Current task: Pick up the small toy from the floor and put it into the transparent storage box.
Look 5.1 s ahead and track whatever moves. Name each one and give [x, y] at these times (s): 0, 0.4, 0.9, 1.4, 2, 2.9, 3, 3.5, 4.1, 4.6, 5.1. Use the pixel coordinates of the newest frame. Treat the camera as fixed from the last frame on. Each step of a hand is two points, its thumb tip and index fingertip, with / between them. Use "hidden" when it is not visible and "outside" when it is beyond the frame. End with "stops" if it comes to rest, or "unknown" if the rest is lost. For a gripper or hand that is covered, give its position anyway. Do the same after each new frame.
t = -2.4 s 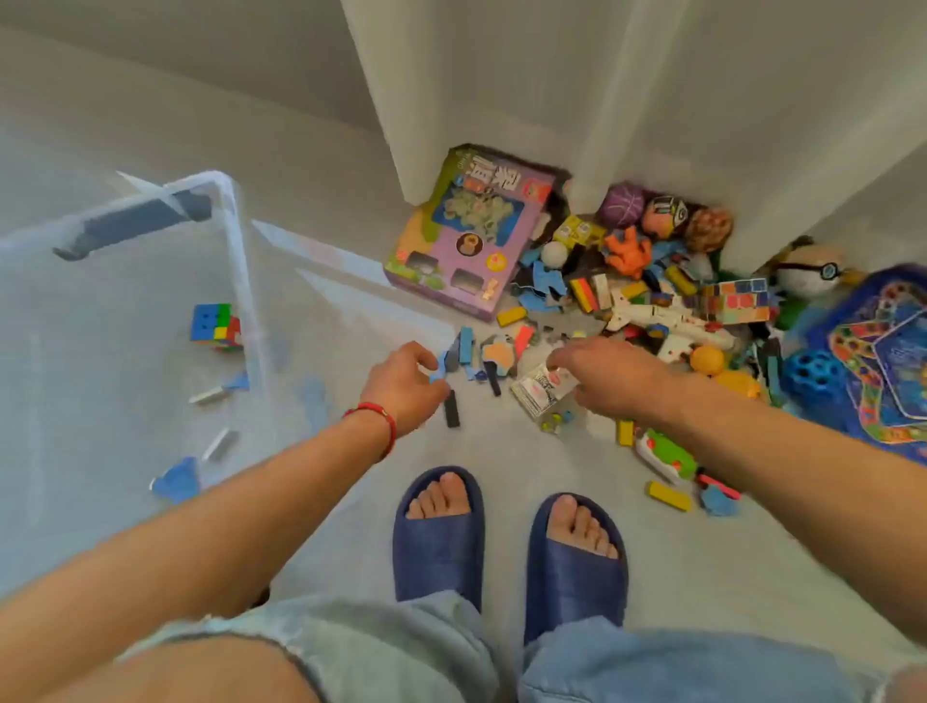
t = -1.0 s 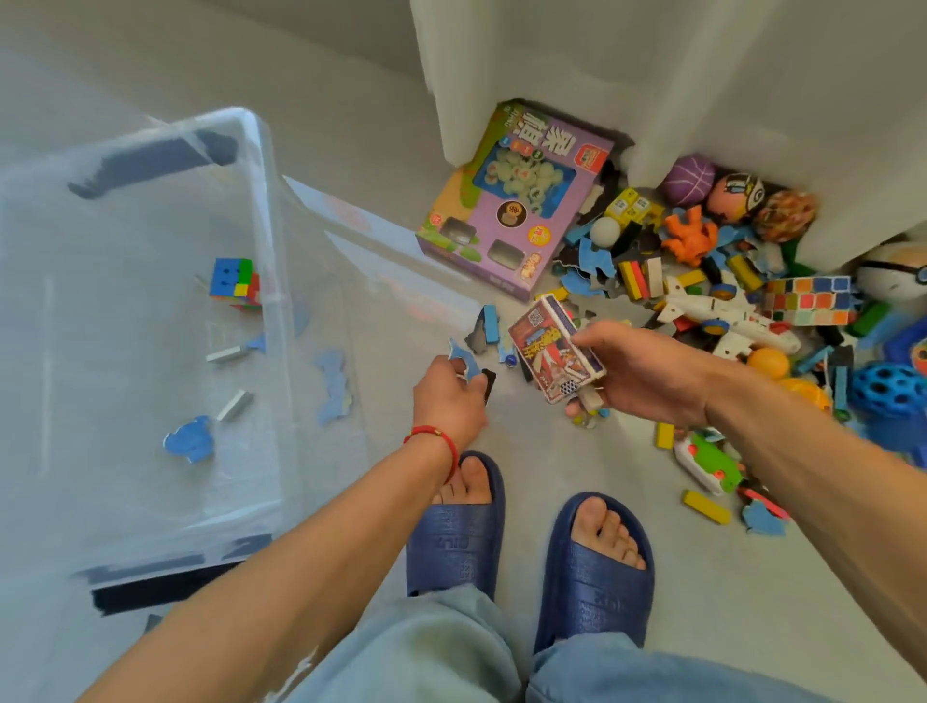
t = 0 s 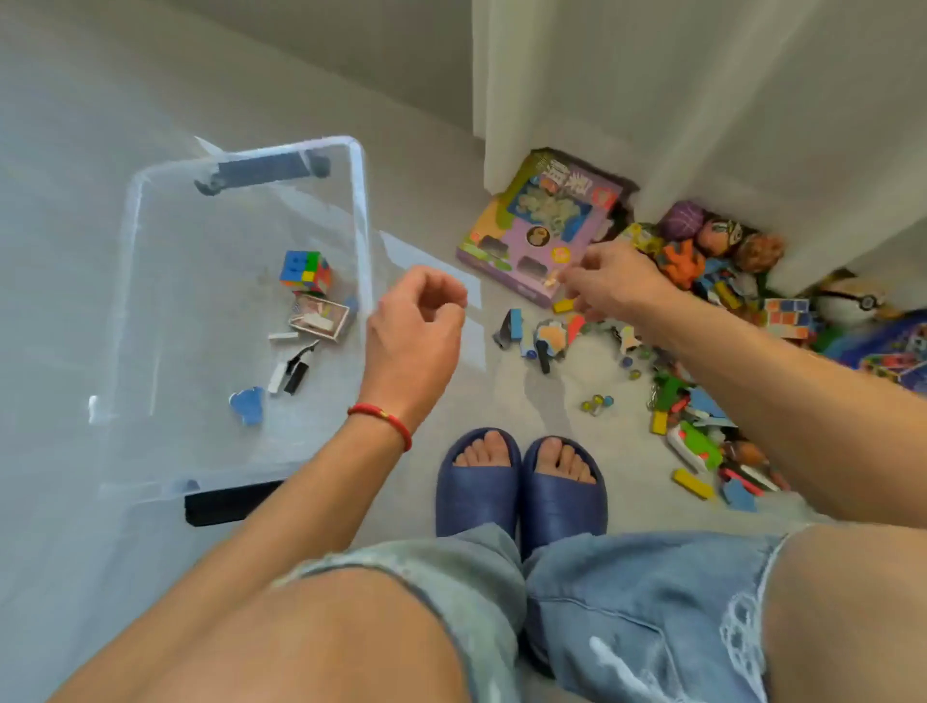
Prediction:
bunch of glass marbles: [597, 403] [597, 403] [587, 396] [592, 383] [297, 356] hidden hidden hidden hidden hidden hidden
blue marble: hidden [533, 351] [529, 362] [525, 376] hidden hidden hidden hidden hidden hidden hidden
blue block and gray puzzle piece: [511, 326] [511, 326] [511, 326] [511, 326] [512, 324] [514, 322] [516, 326] [516, 330] [526, 354] [526, 339] [553, 323]
orange and blue puzzle piece: [550, 338] [550, 338] [550, 338] [550, 338] [548, 333] [545, 327] [545, 323] [568, 337] [596, 356] [615, 354] [636, 352]
black block: [543, 357] [543, 357] [543, 357] [543, 357] [543, 357] [546, 357] [547, 357] [549, 357] [587, 349] [575, 338] hidden
red block: [575, 328] [575, 328] [575, 328] [575, 328] [575, 328] [575, 328] [575, 328] [575, 328] [575, 328] [569, 333] [622, 339]
left hand: [450, 311]/[465, 297] [519, 394]/[514, 371] [534, 360]/[537, 341] [529, 374]/[540, 377] [220, 335]/[233, 329] [531, 324]/[502, 309] [527, 330]/[505, 317] [508, 343]/[504, 332] [522, 357]/[507, 357] [525, 340]/[513, 341] [563, 320]/[548, 300]
right hand: [569, 276]/[565, 290] [580, 417]/[598, 388] [581, 402]/[588, 388] [587, 366]/[577, 372] [340, 277]/[336, 287] [543, 329]/[563, 315] [543, 324]/[552, 316] [564, 368]/[560, 350] [575, 347]/[592, 334] [557, 342]/[579, 318] [632, 321]/[604, 317]

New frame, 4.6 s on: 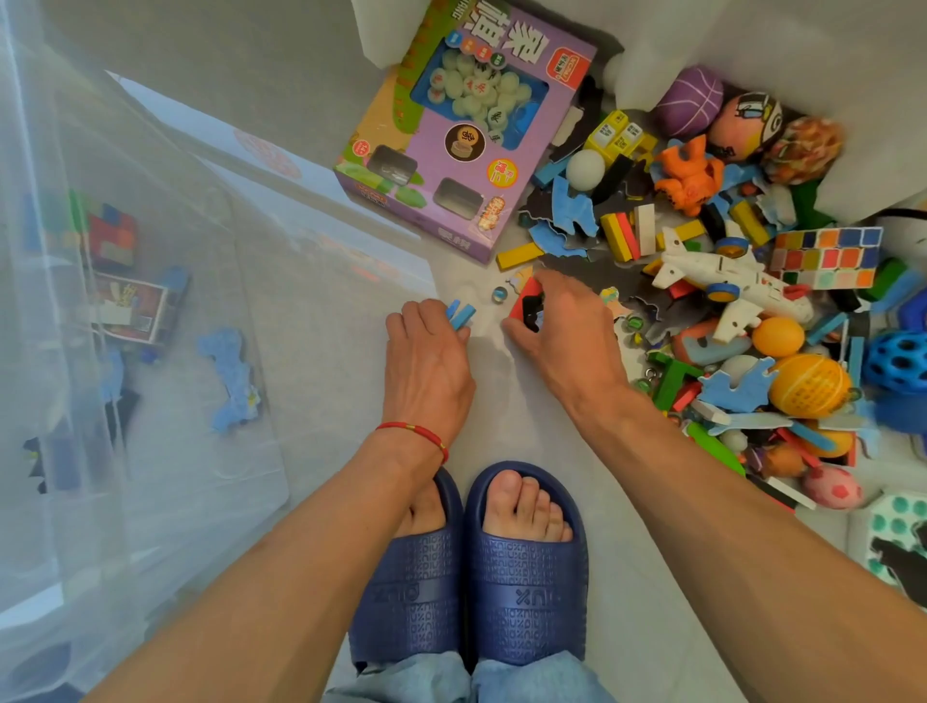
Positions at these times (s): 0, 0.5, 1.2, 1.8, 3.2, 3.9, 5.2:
blue block and gray puzzle piece: [459, 315] [497, 287] [437, 320] outside hidden hidden hidden
orange and blue puzzle piece: [593, 340] [627, 340] [377, 401] outside hidden hidden hidden
red block: [523, 299] [602, 311] hidden hidden [208, 480] stops
dark animal puzzle pieces: hidden hidden [591, 273] [591, 273] [591, 273] [485, 299] outside
yellow and white toy airplane: [731, 281] [731, 281] [731, 281] [731, 281] [731, 281] [731, 281] outside
left hand: [455, 321]/[439, 319] [512, 284]/[487, 252] [454, 308]/[464, 320] outside [541, 336]/[537, 304] [555, 297]/[556, 295] unknown
right hand: [506, 317]/[536, 276] [620, 287]/[575, 281] [524, 313]/[529, 305] outside [631, 304]/[624, 261] [508, 378]/[507, 320] unknown

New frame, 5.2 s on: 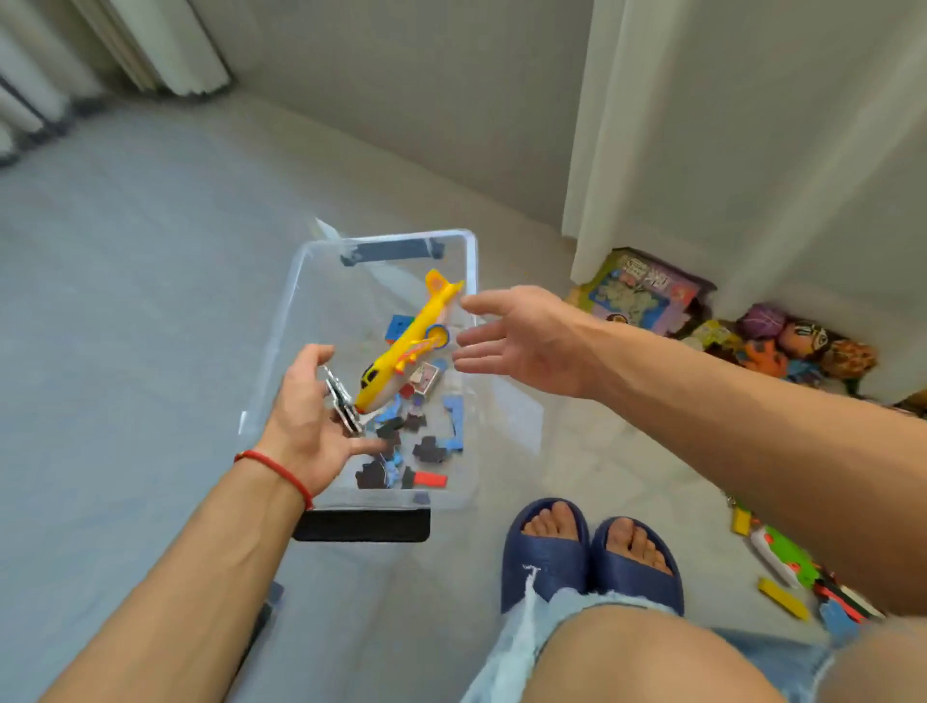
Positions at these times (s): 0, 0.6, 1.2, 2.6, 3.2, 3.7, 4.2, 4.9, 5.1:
dark animal puzzle pieces: [342, 401] [430, 440] hidden hidden hidden hidden hidden hidden hidden
yellow and white toy airplane: [408, 342] [389, 453] stops
blue-backed cow puzzle piece: [804, 501] [804, 501] [799, 496] [691, 460] [673, 435] [329, 367] [405, 421] hidden hidden
yellow toy basketball: [865, 508] [865, 508] [865, 508] [818, 485] [830, 446] [441, 342] [401, 406] stops
gray and orange toy: [783, 466] [783, 466] [783, 466] [770, 472] [793, 425] [410, 318] [383, 377] stops
green and white toy: [785, 557] [785, 557] [785, 557] [785, 557] [785, 557] [785, 557] [785, 557] [761, 540] [817, 548]
left hand: [342, 348]/[353, 361] [689, 449]/[703, 448] [747, 494]/[755, 491] [708, 434]/[706, 444] [683, 410]/[683, 407] [354, 354]/[347, 332] [542, 357]/[555, 340] [729, 518]/[754, 475] [725, 534]/[770, 480]
right hand: [463, 306]/[456, 314] [876, 546]/[861, 549] [801, 540]/[768, 479] [806, 485]/[810, 447] [797, 437]/[812, 427] [441, 303]/[444, 303] [725, 432]/[718, 442] [766, 558]/[784, 539] [792, 547]/[824, 527]

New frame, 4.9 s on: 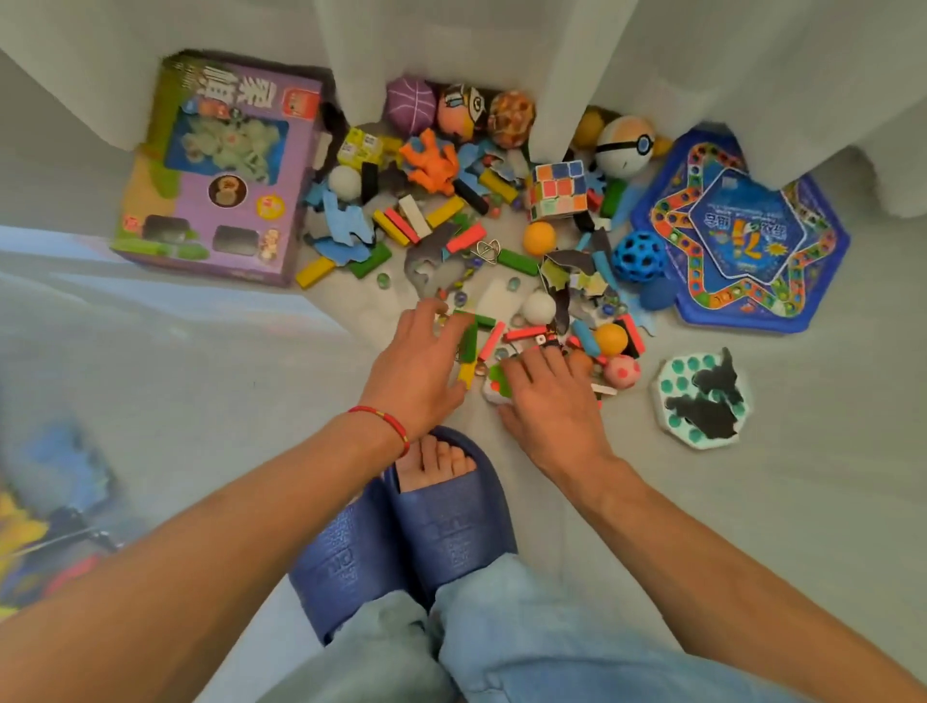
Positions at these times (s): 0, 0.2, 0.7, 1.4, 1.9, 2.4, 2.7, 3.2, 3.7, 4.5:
green and white toy: [500, 383] [538, 373] [543, 322] [522, 311] [526, 323] [476, 355] [541, 441] [525, 439] [475, 424] hidden
small white ball: [539, 307] [539, 307] hidden hidden [492, 299] [429, 397] [413, 410] [416, 414] [267, 473] hidden
red block: [526, 332] [526, 332] [526, 332] [501, 314] [520, 292] [437, 396] [429, 423] [423, 438] [318, 460] hidden
green marble: hidden hidden [366, 334] [165, 325] [270, 325] [372, 372] [441, 404] hidden hidden hidden
yellow block: [532, 426] [532, 426] [532, 426] [532, 426] [532, 426] [526, 426] [522, 426] [491, 421] [449, 413] hidden
left hand: [459, 384]/[465, 320] [468, 396]/[486, 313] [456, 383]/[465, 334] [222, 318]/[178, 291] [274, 320]/[282, 307] [448, 353]/[469, 356] [440, 367]/[446, 384] [437, 371]/[433, 399] [287, 405]/[295, 428] outside
right hand: [509, 398]/[518, 368] [517, 387]/[539, 344] [528, 340]/[526, 302] [496, 329]/[499, 304] [499, 288]/[496, 283] [445, 363]/[442, 355] [515, 446]/[518, 420] [516, 435]/[516, 411] [429, 414]/[425, 407] outside

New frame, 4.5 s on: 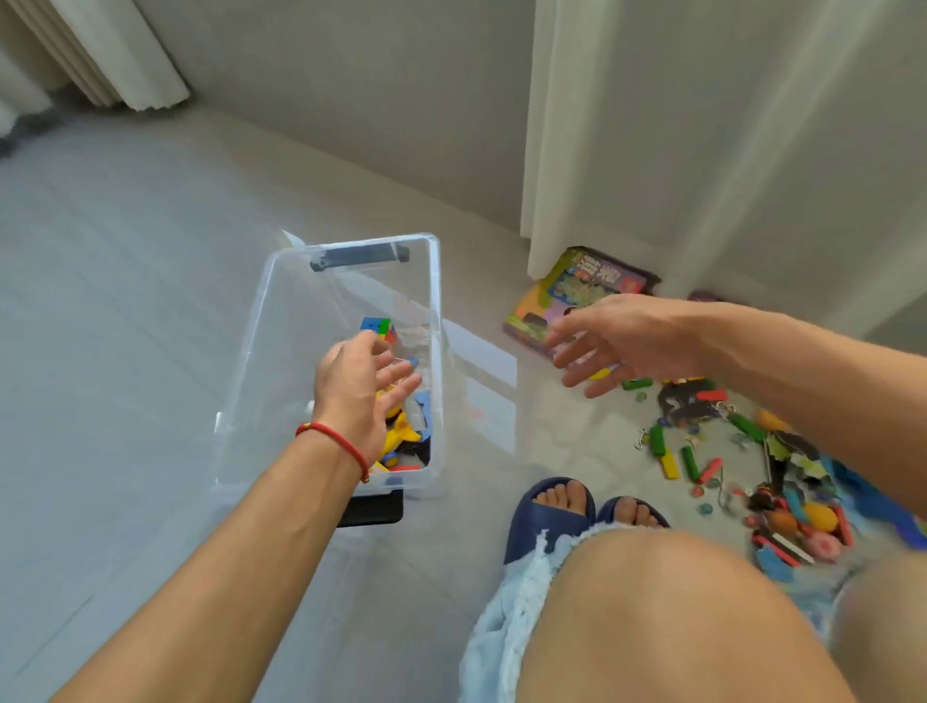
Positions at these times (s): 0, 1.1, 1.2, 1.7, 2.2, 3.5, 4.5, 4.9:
green block: [690, 462] [720, 448] [729, 447] [686, 450] hidden [733, 522] [431, 358] hidden
red block: [710, 470] [731, 458] hidden hidden hidden hidden [445, 380] hidden
yellow block: [669, 465] [669, 465] [669, 465] [675, 456] hidden hidden [420, 367] hidden
green block: [656, 441] [656, 441] [656, 441] [656, 441] [653, 438] hidden [405, 366] hidden
metal wire puzzle: hidden hidden hidden [640, 430] hidden [621, 446] [334, 415] hidden
left hand: [385, 346]/[392, 347] [640, 443]/[656, 439] [639, 444]/[656, 440] [634, 419]/[645, 407] [637, 435]/[634, 429] [627, 451]/[626, 444] [326, 376]/[345, 377] [447, 368]/[458, 354]
right hand: [550, 328]/[549, 347] [715, 447]/[726, 429] [723, 443]/[722, 430] [672, 452]/[686, 446] [649, 426]/[664, 423] [708, 506]/[723, 492] [389, 341]/[396, 355] [614, 343]/[613, 358]

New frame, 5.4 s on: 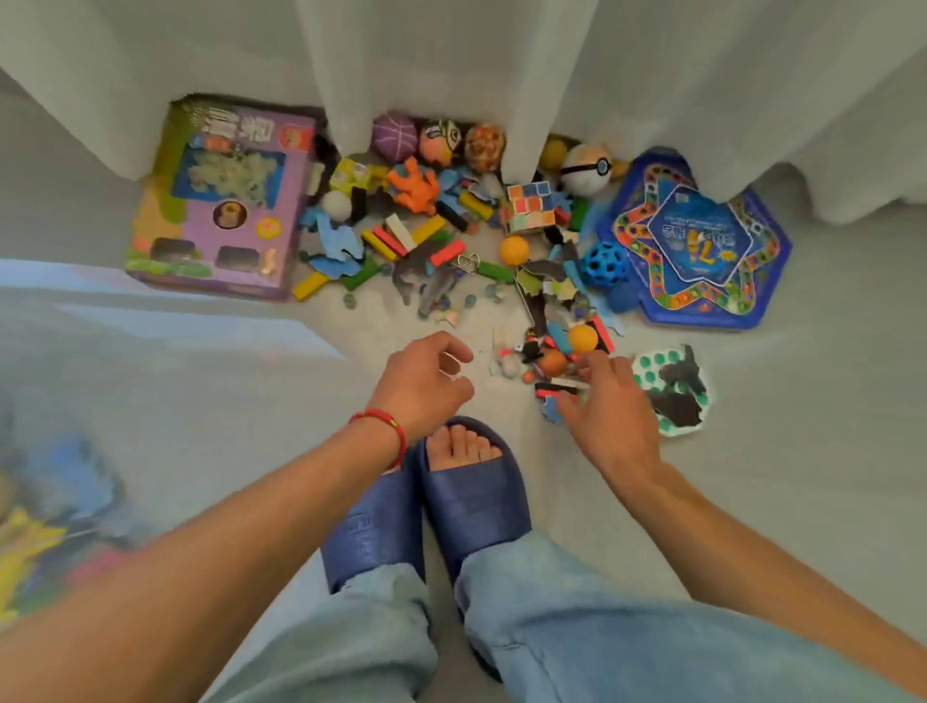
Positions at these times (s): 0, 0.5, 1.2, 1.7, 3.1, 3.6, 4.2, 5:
bunch of red, black and white blocks: [556, 388] [552, 399] [542, 425] [609, 431] hidden [479, 356] hidden hidden
small beige toy figure: [508, 364] [508, 364] [492, 374] [526, 376] [514, 403] [120, 540] hidden hidden
black-backed animal puzzle pieces: [678, 391] [678, 391] [678, 391] [678, 391] [673, 388] [385, 375] hidden hidden
left hand: [465, 382]/[472, 360] [491, 375]/[496, 352] [483, 389]/[481, 371] [514, 381]/[525, 369] [554, 355]/[539, 378] [173, 421]/[215, 419] unknown
right hand: [562, 397]/[579, 370] [531, 414]/[557, 380] [542, 433]/[554, 404] [596, 399]/[600, 392] [669, 391]/[692, 392] [395, 357]/[441, 369] outside [553, 393]/[568, 323]

